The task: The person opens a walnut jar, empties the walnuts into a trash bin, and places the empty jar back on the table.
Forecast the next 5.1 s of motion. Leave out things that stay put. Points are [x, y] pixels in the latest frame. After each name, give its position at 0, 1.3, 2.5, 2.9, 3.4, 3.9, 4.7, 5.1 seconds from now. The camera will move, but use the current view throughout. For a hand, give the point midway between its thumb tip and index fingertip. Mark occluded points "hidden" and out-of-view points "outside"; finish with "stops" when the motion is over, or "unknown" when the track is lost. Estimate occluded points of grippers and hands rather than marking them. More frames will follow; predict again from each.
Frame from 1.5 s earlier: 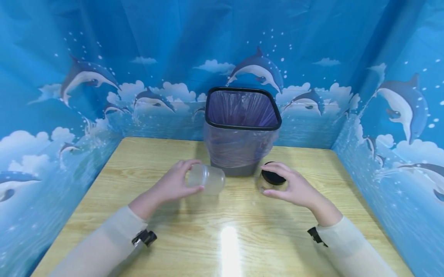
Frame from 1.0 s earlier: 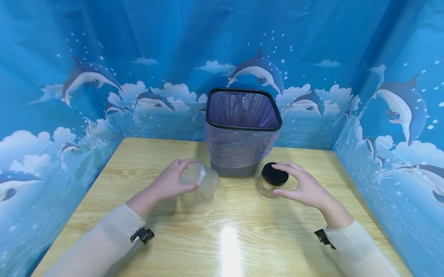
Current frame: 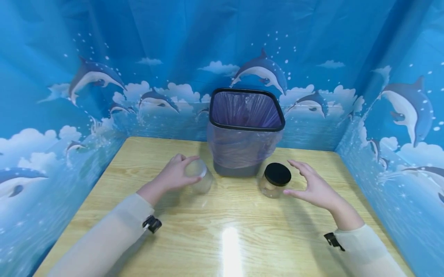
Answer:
left hand: [199, 167] [201, 164] [201, 163] [201, 164] [205, 169] [208, 173] stops

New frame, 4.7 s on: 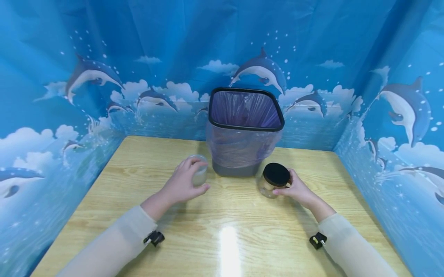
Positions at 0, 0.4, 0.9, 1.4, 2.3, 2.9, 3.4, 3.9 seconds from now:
clear jar of walnuts: [273, 182] [273, 183] [274, 186] [275, 186] [274, 185] [270, 184] [264, 186] [260, 188]
black round jar lid: [276, 174] [276, 174] [276, 175] [277, 174] [277, 173] [273, 172] [265, 174] [258, 176]
left hand: [208, 174] [208, 175] [209, 175] [214, 176] [224, 177] [232, 173] [238, 171] [245, 168]
right hand: [278, 180] [278, 179] [277, 181] [278, 180] [278, 179] [275, 178] [268, 181] [262, 182]

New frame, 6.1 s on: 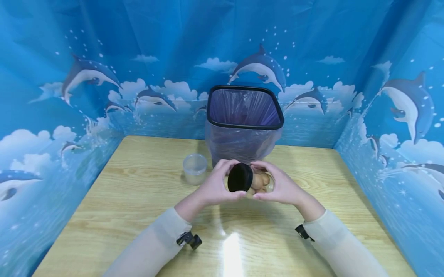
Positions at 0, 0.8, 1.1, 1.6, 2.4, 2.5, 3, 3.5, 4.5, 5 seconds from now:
left hand: [242, 179] [238, 176] [238, 176] [237, 177] [238, 183] [237, 183] [238, 181] [235, 173] [236, 180] [235, 182]

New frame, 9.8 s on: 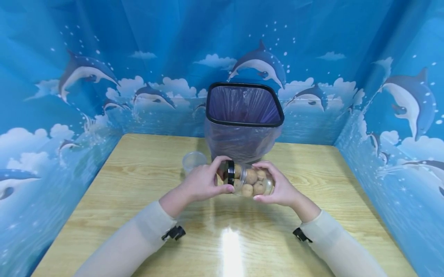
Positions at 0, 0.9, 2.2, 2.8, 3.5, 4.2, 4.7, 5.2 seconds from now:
black round jar lid: [228, 175] [223, 175] [218, 190] [217, 195] [214, 197] [210, 199] stops
left hand: [232, 173] [227, 173] [221, 187] [221, 194] [216, 197] [208, 199] stops

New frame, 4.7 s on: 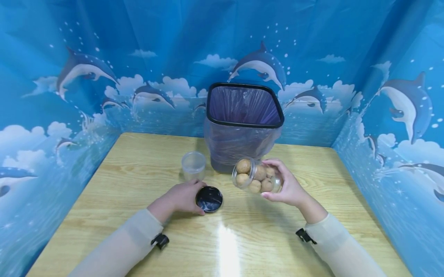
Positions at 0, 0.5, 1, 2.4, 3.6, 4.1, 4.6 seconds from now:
clear jar of walnuts: [257, 176] [258, 175] [261, 175] [270, 171] [271, 166] [278, 158] [286, 145]
left hand: [205, 200] [205, 201] [206, 200] [209, 149] [223, 122] stops
right hand: [263, 178] [264, 178] [267, 177] [276, 173] [278, 168] [285, 160] [291, 146]

